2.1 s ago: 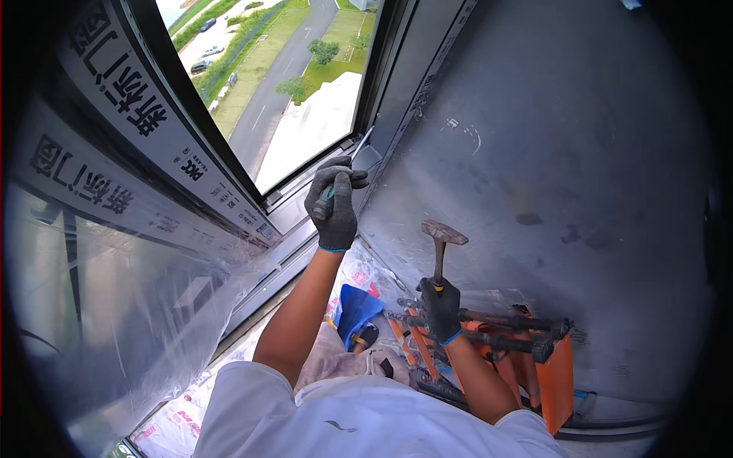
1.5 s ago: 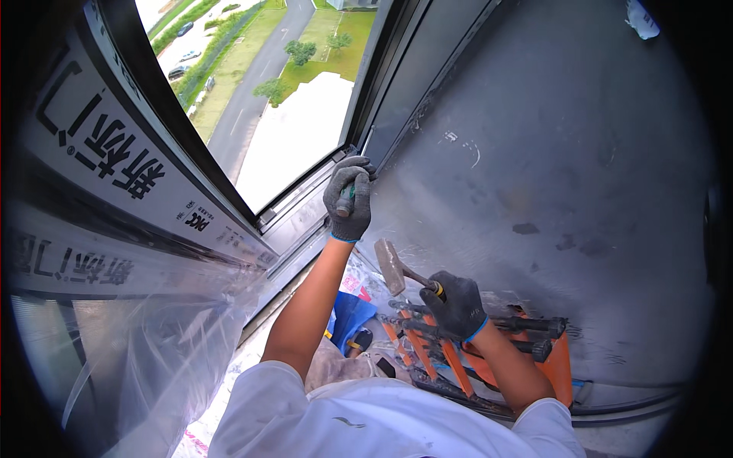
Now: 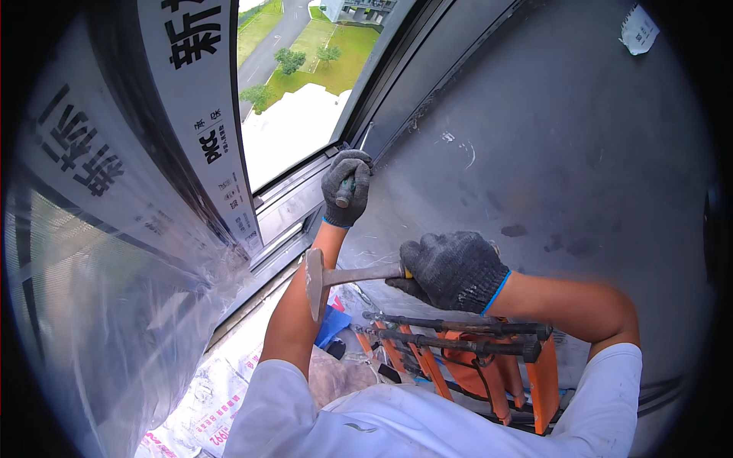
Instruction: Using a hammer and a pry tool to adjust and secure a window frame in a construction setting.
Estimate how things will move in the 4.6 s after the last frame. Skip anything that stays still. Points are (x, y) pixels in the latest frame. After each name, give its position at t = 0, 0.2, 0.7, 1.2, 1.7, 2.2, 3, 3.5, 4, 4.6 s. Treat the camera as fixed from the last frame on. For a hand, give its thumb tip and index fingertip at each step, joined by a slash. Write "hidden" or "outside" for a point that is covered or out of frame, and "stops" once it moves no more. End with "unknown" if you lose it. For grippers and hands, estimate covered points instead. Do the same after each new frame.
hammer with yellow and black grip: (378, 273) (374, 275) (371, 236) (381, 313) (537, 263) (619, 233) hidden hidden hidden hidden
green-handled screwdriver (pry tool): (352, 172) (352, 172) (349, 175) (341, 174) outside hidden hidden hidden hidden hidden
left hand: (363, 165)/(366, 167) (364, 164)/(367, 165) (362, 168)/(363, 170) (351, 167)/(355, 169) outside unknown
right hand: (399, 280)/(420, 260) (397, 276)/(413, 257) (386, 255)/(411, 240) (406, 320)/(421, 296) (533, 286)/(544, 276) (618, 252)/(608, 262) unknown

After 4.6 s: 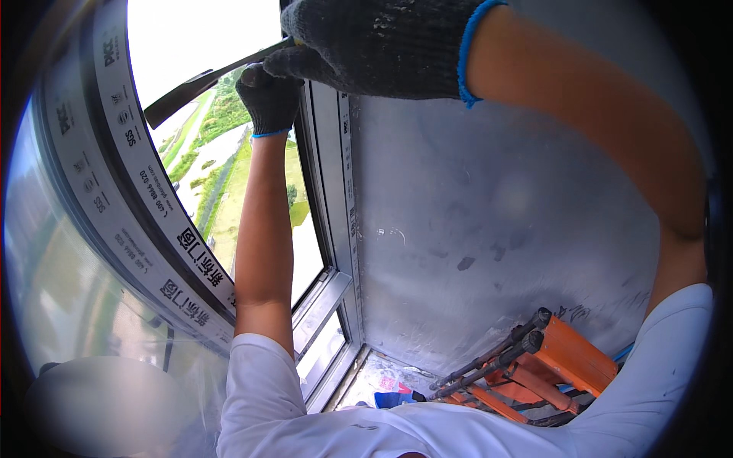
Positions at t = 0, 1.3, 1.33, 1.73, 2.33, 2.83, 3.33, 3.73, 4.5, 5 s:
green-handled screwdriver (pry tool): (268, 76) hidden hidden hidden hidden hidden outside outside outside outside

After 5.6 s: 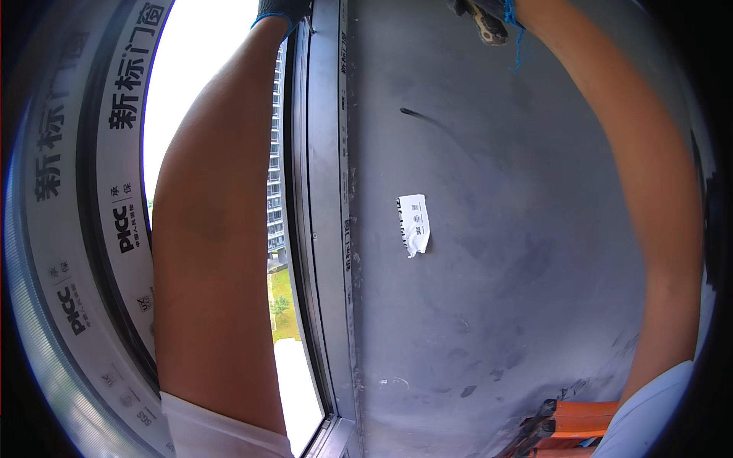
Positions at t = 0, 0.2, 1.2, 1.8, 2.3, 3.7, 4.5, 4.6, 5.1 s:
hammer with yellow and black grip: (481, 16) (522, 46) (522, 151) (463, 103) (432, 71) (314, 65) (335, 107) (314, 63) (332, 68)
green-handled screwdriver (pry tool): (307, 19) (323, 26) (459, 115) (326, 33) outside outside outside outside outside
left hand: outside outside (487, 144)/(479, 129) (345, 40)/(347, 53) outside/(268, 5) (273, 4)/(264, 7) (270, 16)/(262, 12) (244, 16)/(231, 18) (262, 14)/(247, 13)
right hand: outside outside (504, 169)/(507, 192) (465, 94)/(449, 139) (433, 69)/(431, 108) (324, 73)/(352, 59) (342, 102)/(370, 82) (321, 93)/(339, 61) (337, 75)/(368, 68)

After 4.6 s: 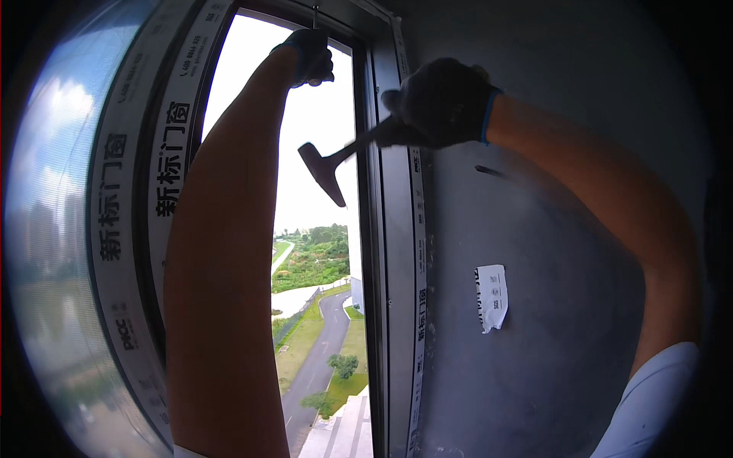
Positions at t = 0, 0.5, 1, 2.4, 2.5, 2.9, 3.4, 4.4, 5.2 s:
hammer with yellow and black grip: (380, 131) (404, 132) (387, 100) (414, 101) (406, 124) (387, 205) (441, 231) outside outside
green-handled screwdriver (pry tool): (315, 40) (326, 44) (322, 43) (332, 48) (321, 43) (324, 43) (342, 108) hidden hidden
left hand: (322, 80)/(311, 82) (337, 78)/(320, 79) (326, 76)/(319, 76) (323, 76)/(312, 77) (316, 75)/(304, 77) (319, 82)/(308, 78) (353, 111)/(362, 118) unknown
right hand: (389, 161)/(407, 126) (409, 140)/(441, 128) (389, 109)/(423, 98) (408, 119)/(437, 104) (406, 139)/(437, 121) (395, 175)/(418, 140) (448, 247)/(468, 212) outside outside

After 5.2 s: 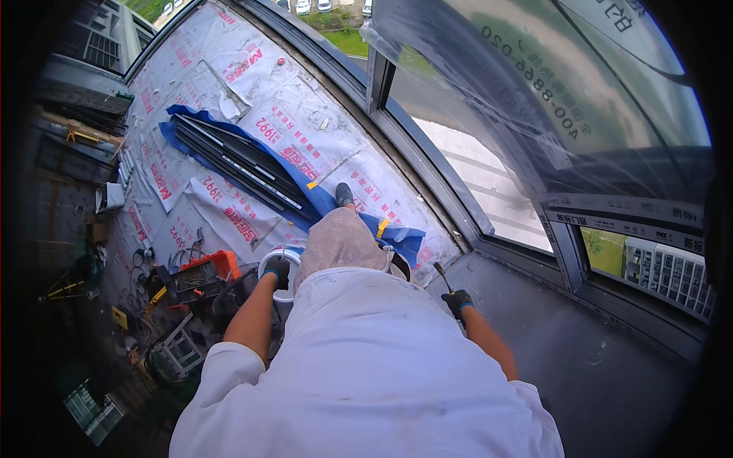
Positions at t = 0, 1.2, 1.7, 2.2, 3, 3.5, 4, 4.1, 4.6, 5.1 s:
hammer with yellow and black grip: (450, 290) (370, 100) (289, 49) (262, 30) (200, 18) (195, 14) (177, 2) outside outside (208, 17)
green-handled screwdriver (pry tool): (282, 261) (271, 242) (279, 241) (173, 143) (143, 83) (134, 59) (147, 11) (150, 4) outside outside
left hand: (282, 288)/(280, 273) (282, 249)/(279, 246) (287, 230)/(287, 236) (175, 142)/(178, 145) (151, 131)/(152, 132) (134, 60)/(137, 59) (147, 9)/(151, 8) (150, 3)/(154, 2) outside outside
right hand: (441, 295)/(450, 302) (366, 106)/(380, 108) (293, 51)/(304, 52) (258, 35)/(269, 36) (195, 21)/(202, 22) (191, 19)/(192, 19) (172, 5)/(173, 8) (169, 1)/(169, 5) outside/(178, 1) (205, 18)/(203, 21)

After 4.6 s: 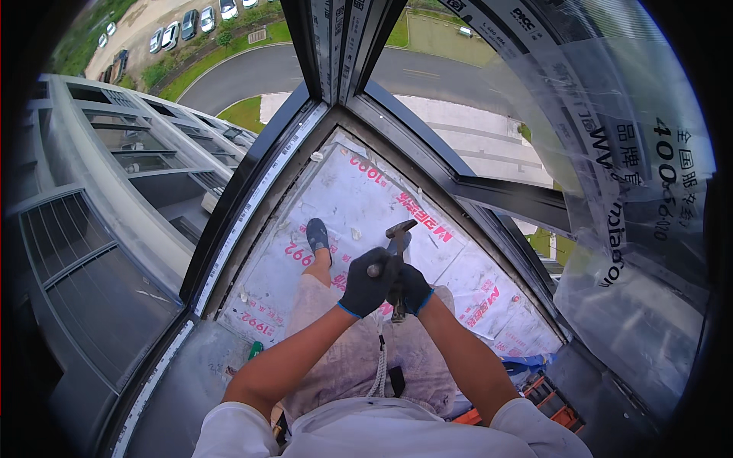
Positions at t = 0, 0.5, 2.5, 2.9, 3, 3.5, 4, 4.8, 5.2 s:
hammer with yellow and black grip: (399, 263) (378, 213) (409, 120) (408, 109) (421, 118) (407, 120) (428, 109) (456, 221) (453, 235)
green-handled screwdriver (pry tool): (377, 270) (369, 92) (391, 98) (387, 99) (389, 100) (389, 100) (389, 98) (395, 99) (459, 158)
left hand: (391, 255)/(390, 260) (379, 83)/(377, 91) (404, 104)/(395, 107) (401, 104)/(394, 107) (403, 104)/(395, 107) (403, 104)/(396, 107) (403, 103)/(395, 106) (409, 92)/(402, 99) (471, 162)/(462, 165)
right hand: (390, 258)/(393, 271) (371, 214)/(372, 224) (407, 127)/(410, 129) (405, 122)/(407, 116) (404, 122)/(406, 123) (404, 133)/(409, 127) (409, 129)/(412, 114) (453, 234)/(455, 220) (450, 237)/(447, 245)

